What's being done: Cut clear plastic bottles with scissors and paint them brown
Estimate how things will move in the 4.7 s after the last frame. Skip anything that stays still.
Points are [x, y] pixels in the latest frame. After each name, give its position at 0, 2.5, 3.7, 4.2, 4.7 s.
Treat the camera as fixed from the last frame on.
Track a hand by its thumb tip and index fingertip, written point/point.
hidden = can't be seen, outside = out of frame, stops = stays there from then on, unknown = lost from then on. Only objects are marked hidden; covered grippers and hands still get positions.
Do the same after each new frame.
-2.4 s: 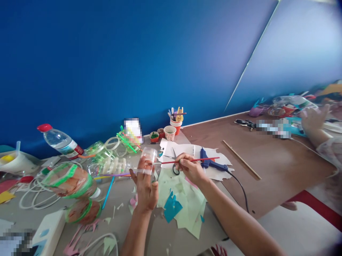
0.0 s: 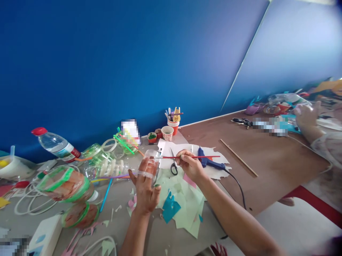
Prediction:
clear plastic bottle bottom with brown paint: [149, 164] [141, 164] [144, 164] [147, 165] [151, 166]
left hand: [160, 185]/[157, 162] [135, 179]/[143, 167] [151, 182]/[149, 162] unknown
right hand: [180, 156]/[179, 157] [180, 158]/[178, 158] [180, 157]/[179, 157] [179, 158]/[177, 159] [178, 151]/[172, 152]

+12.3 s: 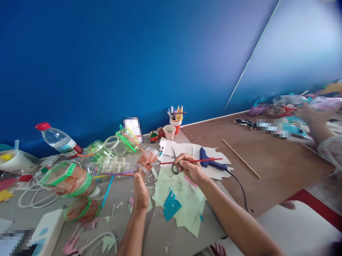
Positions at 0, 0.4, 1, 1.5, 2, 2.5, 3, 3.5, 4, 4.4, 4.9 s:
left hand: [136, 171]/[149, 163] [135, 170]/[144, 162] [130, 170]/[143, 160] [122, 169]/[141, 154] [117, 173]/[135, 157] [120, 172]/[136, 159] [117, 171]/[134, 158] [119, 170]/[137, 157] [119, 171]/[135, 158] stops
right hand: [180, 162]/[176, 163] [181, 161]/[178, 161] [183, 155]/[182, 157] [180, 158]/[178, 159] [178, 160]/[175, 161] [175, 162]/[172, 163] [176, 161]/[173, 162] [175, 162]/[172, 164] [175, 161]/[172, 163] [177, 161]/[175, 163] [177, 160]/[175, 162]

